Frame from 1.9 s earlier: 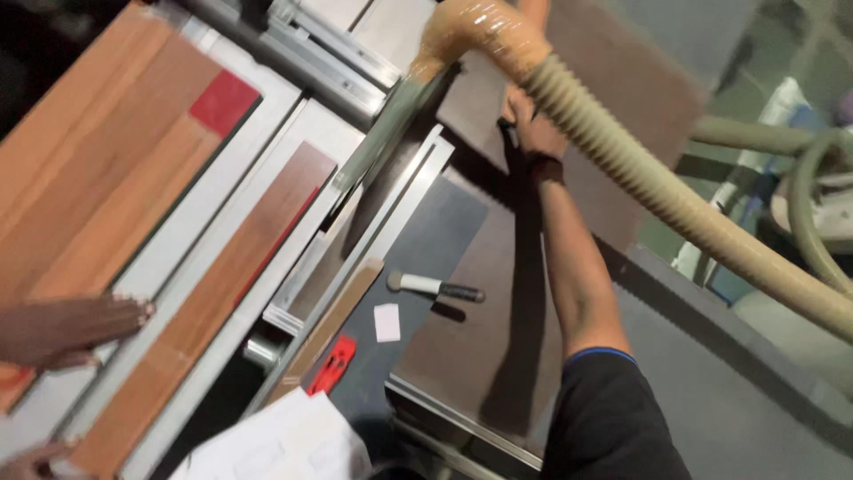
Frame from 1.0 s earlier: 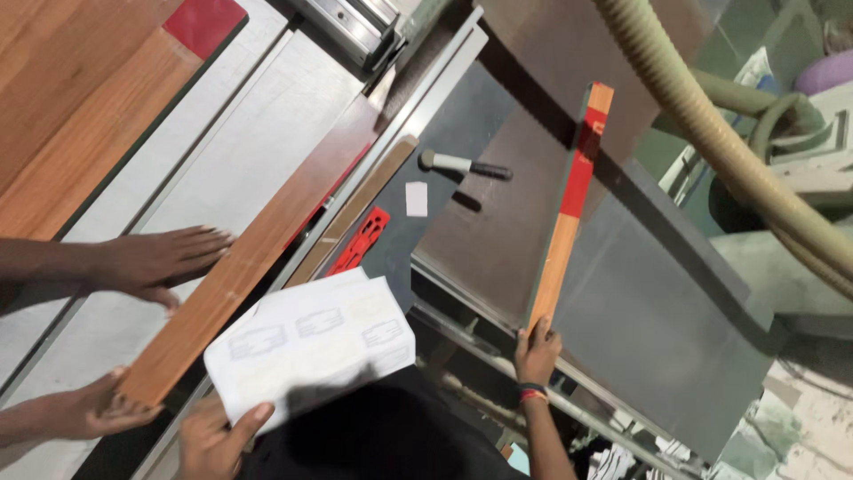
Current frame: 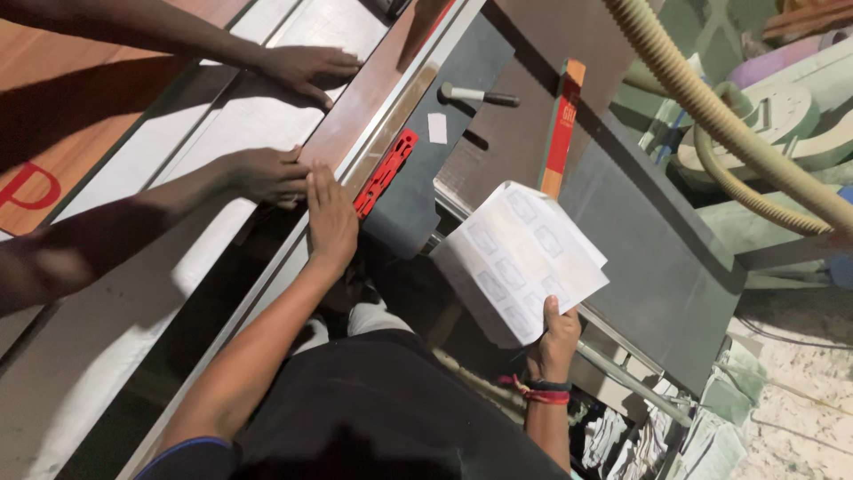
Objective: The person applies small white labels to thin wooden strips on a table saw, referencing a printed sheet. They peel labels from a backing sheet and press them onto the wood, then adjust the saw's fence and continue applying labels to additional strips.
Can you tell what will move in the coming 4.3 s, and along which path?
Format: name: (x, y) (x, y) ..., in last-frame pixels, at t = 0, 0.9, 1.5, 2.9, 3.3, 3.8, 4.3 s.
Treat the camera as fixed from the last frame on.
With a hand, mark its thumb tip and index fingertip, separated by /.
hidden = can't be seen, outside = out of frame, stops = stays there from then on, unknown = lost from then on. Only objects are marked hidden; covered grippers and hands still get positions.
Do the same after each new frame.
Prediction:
white printed label sheets: (522, 264) (528, 258) (563, 232) (491, 232) (436, 251) (406, 255) (380, 254)
wooden strip with thin red edge: (376, 83) (417, 29) outside hidden hidden hidden hidden
brown wooden push stick: (391, 129) (340, 155) (414, 45) (390, 135) stops
left hand: (346, 205)/(333, 179) (324, 201)/(302, 218) (404, 81)/(387, 92) (411, 238)/(403, 199) (369, 259)/(375, 239) (334, 271)/(342, 248) (308, 269)/(316, 242)
right hand: (554, 297)/(553, 280) (560, 284)/(555, 271) (587, 263)/(585, 251) (539, 270)/(530, 251) (491, 282)/(483, 262) (469, 283)/(464, 260) (453, 298)/(450, 259)

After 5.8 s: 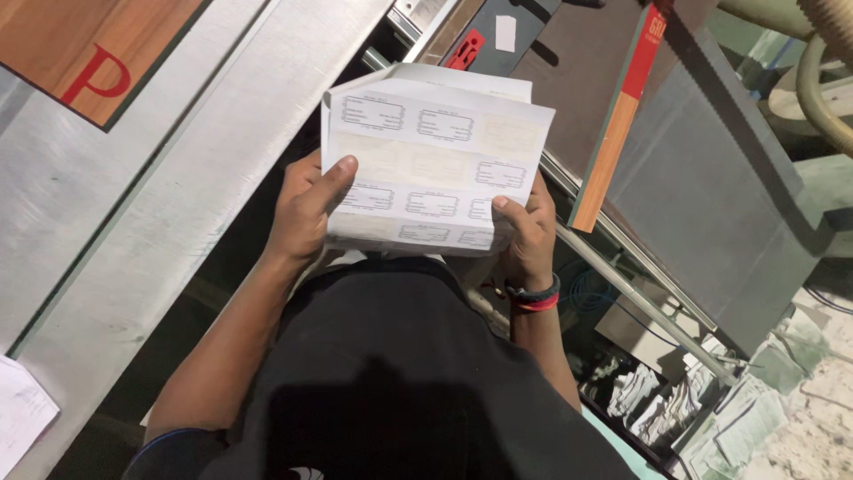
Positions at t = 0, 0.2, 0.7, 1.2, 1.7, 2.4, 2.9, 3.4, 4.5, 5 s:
white printed label sheets: (429, 163) (429, 163) (424, 161) (410, 154) (415, 201) (374, 216) (453, 199) (586, 209) (620, 239) (615, 242)
small white label: hidden hidden hidden hidden hidden hidden hidden (622, 215) hidden (614, 153)
left hand: (347, 157)/(375, 157) (345, 157)/(373, 159) (336, 155)/(366, 157) (316, 148)/(349, 142) (385, 218)/(392, 186) (396, 233)/(405, 212) (459, 232)/(468, 215) (586, 244)/(587, 232) (592, 250)/(610, 221) (591, 253)/(606, 228)
right hand: (501, 200)/(502, 159) (498, 200)/(499, 161) (499, 210)/(498, 162) (497, 227)/(499, 160) (471, 197)/(500, 156) (425, 222)/(423, 206) (506, 217)/(503, 204) (636, 213)/(632, 211) (645, 50)/(640, 53) (618, 164)/(620, 159)

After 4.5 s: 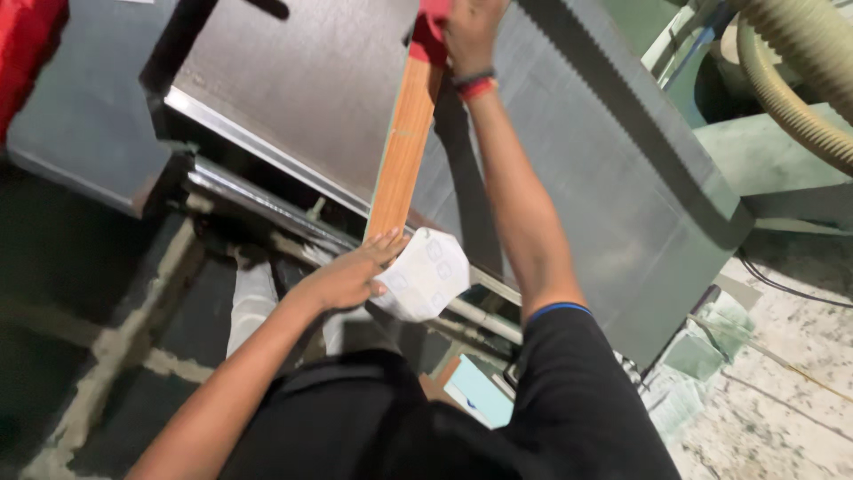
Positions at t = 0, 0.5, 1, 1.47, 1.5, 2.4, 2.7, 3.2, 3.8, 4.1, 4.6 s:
white printed label sheets: (424, 273) (420, 277) (427, 276) (429, 277) (428, 276) (423, 284) (365, 315) (242, 326) (313, 295) (316, 293) (219, 289)
wooden strip with thin red edge: hidden hidden hidden hidden hidden hidden outside outside (320, 59) (330, 65) (327, 107)
left hand: (385, 291)/(410, 249) (385, 294)/(408, 256) (388, 295)/(413, 256) (387, 291)/(408, 250) (387, 291)/(409, 253) (385, 299)/(407, 248) (331, 360)/(338, 316) (218, 379)/(222, 349) (291, 317)/(300, 277) (295, 306)/(299, 241) (160, 362)/(174, 328)
right hand: outside (411, 170)/(411, 163) (408, 183)/(402, 168) (398, 211)/(389, 152) (398, 220)/(388, 161) (398, 212)/(387, 172) outside outside (217, 212)/(178, 164) (249, 143)/(222, 97) (330, 261)/(330, 218)

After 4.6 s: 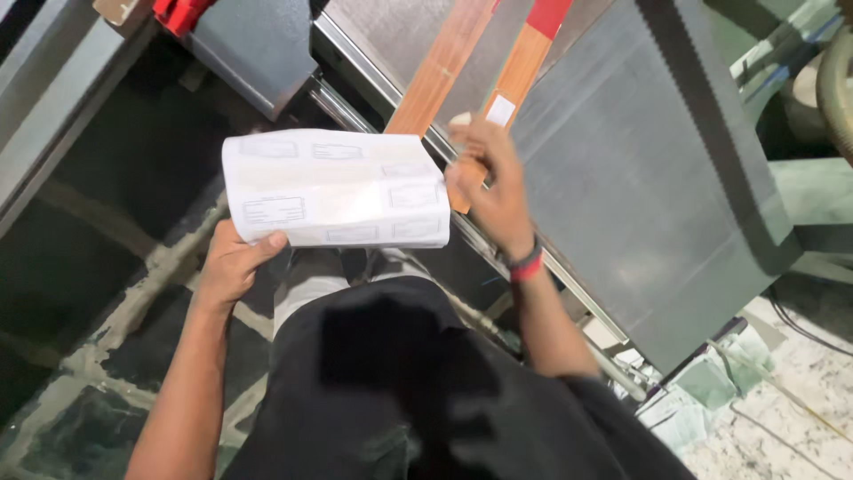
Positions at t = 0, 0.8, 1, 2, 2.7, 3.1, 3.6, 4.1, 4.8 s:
white printed label sheets: (336, 189) (370, 235) (371, 229) (379, 249) (391, 208) (435, 207) (425, 208) (391, 269) (389, 270)
small white label: (412, 196) (450, 215) (454, 215) (471, 223) (535, 148) (364, 114) outside (436, 78) (428, 84)
left hand: (282, 237)/(293, 215) (329, 289)/(340, 246) (337, 288)/(348, 249) (364, 288)/(377, 249) (352, 284)/(361, 242) (389, 230)/(405, 213) (377, 230)/(387, 200) (350, 295)/(357, 256) (349, 298)/(350, 257)
right hand: (451, 173)/(461, 134) (451, 260)/(467, 199) (458, 262)/(466, 213) (475, 247)/(476, 231) (575, 127)/(553, 120) (365, 102)/(359, 100) outside (440, 94)/(440, 88) (431, 106)/(431, 96)

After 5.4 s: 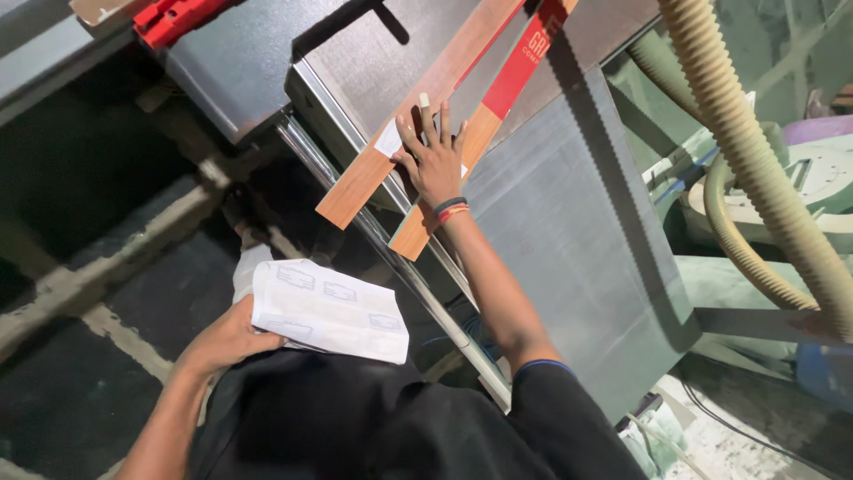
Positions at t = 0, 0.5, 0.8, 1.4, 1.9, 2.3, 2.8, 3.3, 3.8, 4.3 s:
white printed label sheets: (329, 311) (316, 312) (304, 309) (276, 288) (248, 259) (185, 191) (160, 151) (154, 152) (150, 139) (148, 130)
wooden strip with thin red edge: (435, 83) (435, 83) (435, 83) (435, 83) (436, 83) (431, 69) (431, 58) (415, 61) (420, 59) (480, 75)
left hand: (280, 338)/(292, 293) (267, 344)/(280, 301) (253, 347)/(271, 307) (223, 330)/(231, 275) (179, 289)/(200, 230) (92, 217)/(128, 149) (51, 159)/(102, 97) (47, 154)/(104, 99) (38, 149)/(86, 93) (36, 145)/(78, 79)
right hand: (393, 155)/(398, 118) (379, 158)/(392, 110) (385, 181)/(389, 140) (382, 191)/(389, 153) (375, 168)/(390, 133) (356, 169)/(387, 162) (358, 125)/(417, 126) (349, 136)/(403, 135) (361, 138)/(416, 152) (423, 150)/(453, 163)

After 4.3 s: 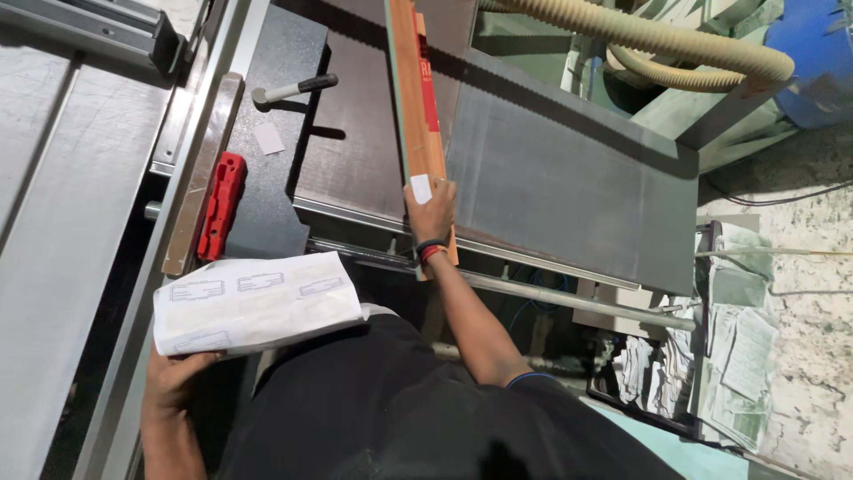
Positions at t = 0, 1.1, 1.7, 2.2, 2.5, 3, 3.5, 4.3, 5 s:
white printed label sheets: (257, 304) (279, 308) (241, 328) (260, 300) (283, 296) (300, 296) (310, 292) (205, 317) (134, 332)
wooden strip with wide red band: (433, 131) (428, 127) outside outside outside outside hidden hidden hidden
wooden strip with thin red edge: (413, 123) (440, 123) outside outside outside outside hidden hidden hidden
left hand: (214, 356)/(205, 305) (249, 362)/(233, 325) (242, 385)/(220, 369) (282, 367)/(256, 351) (312, 380)/(295, 362) (321, 379)/(295, 358) (325, 375)/(311, 359) (211, 382)/(198, 363) (94, 383)/(90, 362)
right hand: (407, 189)/(432, 181) (425, 222)/(455, 205) (363, 69)/(377, 43) (362, 205)/(319, 234) (364, 263)/(327, 234) (375, 287)/(336, 230) (377, 288)/(346, 235) (236, 302)/(218, 264) (197, 285)/(191, 260)

